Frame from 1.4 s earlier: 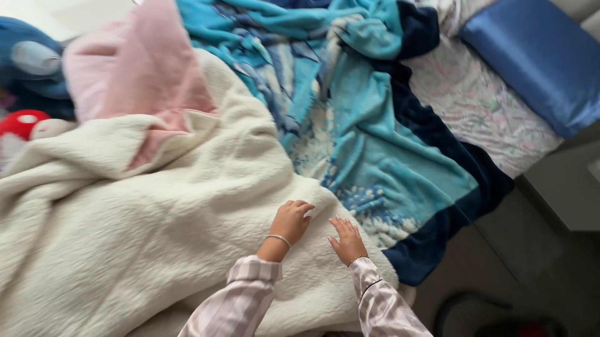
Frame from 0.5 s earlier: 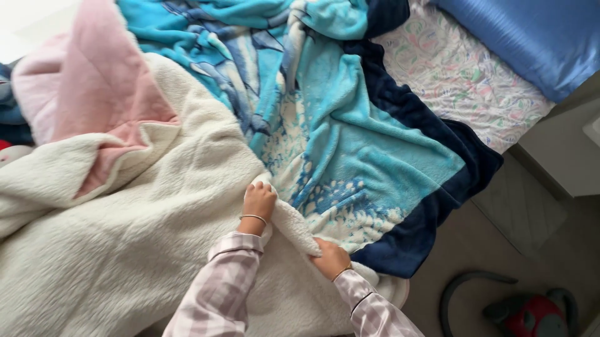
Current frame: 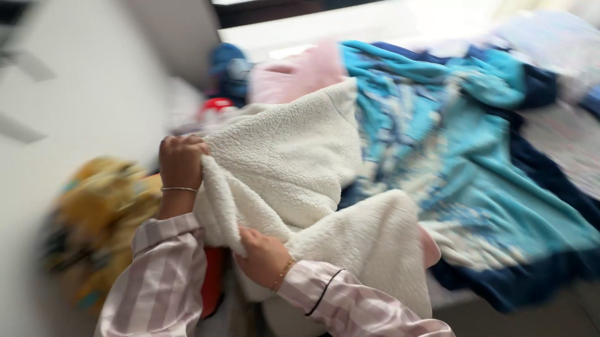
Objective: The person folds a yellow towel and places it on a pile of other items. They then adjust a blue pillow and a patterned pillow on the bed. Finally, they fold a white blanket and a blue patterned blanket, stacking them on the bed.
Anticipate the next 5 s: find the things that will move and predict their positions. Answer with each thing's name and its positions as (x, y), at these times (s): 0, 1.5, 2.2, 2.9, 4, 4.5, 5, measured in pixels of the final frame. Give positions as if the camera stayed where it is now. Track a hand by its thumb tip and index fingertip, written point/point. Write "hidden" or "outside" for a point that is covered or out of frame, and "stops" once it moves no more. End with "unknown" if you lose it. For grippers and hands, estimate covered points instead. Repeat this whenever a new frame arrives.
white fleece blanket with pink lining: (291, 178) (244, 202) (243, 175) (204, 168) (206, 175) (195, 185) (191, 187)
left hand: (207, 153)/(209, 154) (259, 172)/(258, 169) (288, 145)/(292, 132) (89, 130)/(103, 119) (266, 144)/(258, 129) (251, 180)/(241, 162) (230, 211)/(220, 188)
right hand: (237, 255)/(236, 230) (287, 200)/(283, 176) (309, 189)/(332, 183) (190, 180)/(178, 154) (275, 205)/(286, 189) (226, 247)/(236, 225) (217, 266)/(241, 239)

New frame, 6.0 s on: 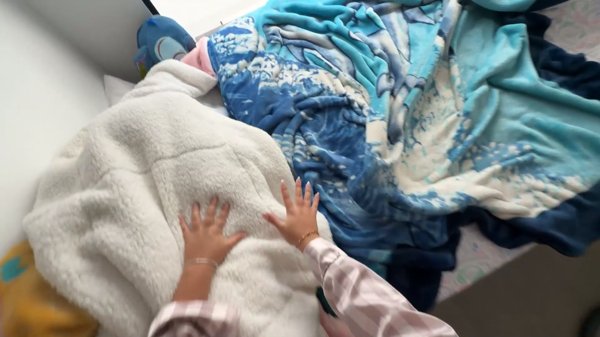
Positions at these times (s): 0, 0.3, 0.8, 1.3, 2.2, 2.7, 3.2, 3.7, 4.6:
white fleece blanket with pink lining: (169, 206) (158, 202) (163, 207) (197, 195) stops
blue dolphin-patterned blanket: (398, 122) (398, 122) (398, 122) (398, 122) (398, 122) (398, 122) (398, 122) (398, 122) (383, 105)
left hand: (247, 233)/(227, 203) (227, 240)/(210, 206) (231, 245)/(217, 210) (266, 210)/(250, 182) (513, 246)/(495, 216) outside (573, 151)/(575, 158) outside outside
right hand: (264, 215)/(282, 183) (241, 205)/(250, 176) (255, 213)/(263, 198) (277, 233)/(279, 207) (517, 248)/(501, 243) outside outside outside outside

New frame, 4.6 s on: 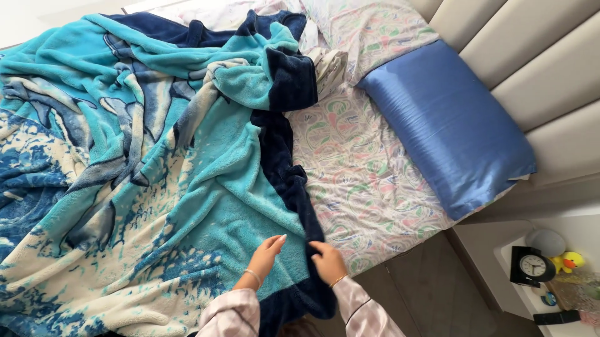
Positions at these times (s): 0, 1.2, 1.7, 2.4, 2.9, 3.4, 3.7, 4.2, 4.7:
blue dolphin-patterned blanket: (150, 178) (94, 205) (77, 208) (49, 201) (45, 199) outside outside outside outside
left hand: (284, 237)/(284, 236) outside outside (107, 305)/(107, 268) (12, 282)/outside outside outside outside unknown
right hand: (315, 256)/(311, 242) outside outside/(85, 332) (83, 308)/outside (99, 282)/(50, 217) outside outside outside unknown

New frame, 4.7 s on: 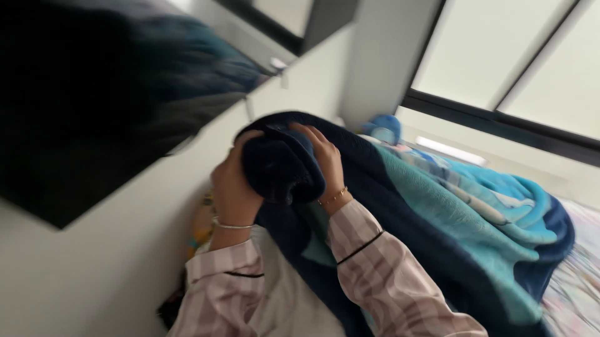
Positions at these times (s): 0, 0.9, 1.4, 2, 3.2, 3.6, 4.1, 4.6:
blue dolphin-patterned blanket: (412, 215) (340, 226) (364, 223) (346, 216) (314, 216) (310, 222) stops
left hand: (264, 163)/(258, 130) (329, 209)/(336, 190) (389, 245)/(388, 228) (362, 210)/(358, 207) (322, 171)/(326, 162) (353, 218)/(357, 229) (391, 284)/(394, 295) (420, 335)/outside
right hand: (293, 143)/(290, 127) (324, 219)/(326, 196) (403, 265)/(413, 247) (366, 235)/(392, 235) (320, 184)/(322, 161) (358, 236)/(362, 217) (392, 299)/(397, 272) outside/(433, 332)

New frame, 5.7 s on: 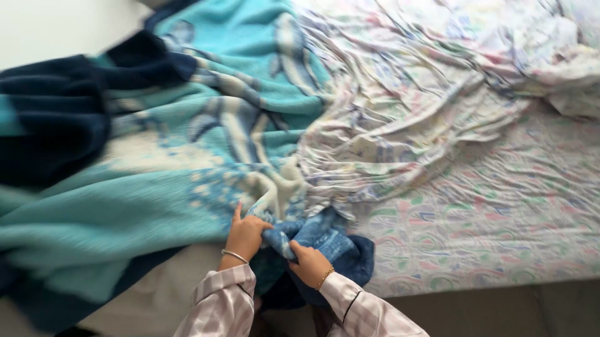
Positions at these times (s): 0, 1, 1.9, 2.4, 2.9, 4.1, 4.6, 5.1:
blue dolphin-patterned blanket: (178, 154) (150, 206) (113, 200) (113, 200) (113, 200) (207, 86) (151, 98) (172, 109)
left hand: (260, 231)/(273, 231) outside (206, 268)/(205, 252) (261, 259)/(261, 244) (243, 230)/(244, 211) (254, 89)/(250, 71) (34, 36)/(40, 16) (122, 78)/(119, 68)
right hand: (291, 264)/(291, 251) outside (234, 269)/(228, 245) (273, 257)/(269, 235) (262, 229)/(259, 205) (271, 103)/(288, 90) (115, 64)/(99, 31) (171, 75)/(169, 62)

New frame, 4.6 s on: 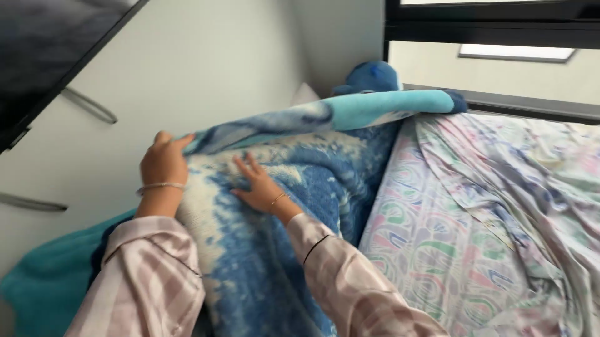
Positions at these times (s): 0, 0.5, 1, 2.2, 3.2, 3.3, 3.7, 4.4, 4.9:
blue dolphin-patterned blanket: (262, 206) (277, 224) (286, 216) (212, 308) (210, 329) (210, 334) outside outside outside
left hand: (177, 157)/(191, 138) (241, 193)/(244, 177) (268, 188)/(267, 164) outside outside outside outside outside outside
right hand: (234, 193)/(234, 157) (286, 210)/(292, 186) (336, 291)/(344, 260) (193, 336)/(218, 296) outside outside outside outside outside

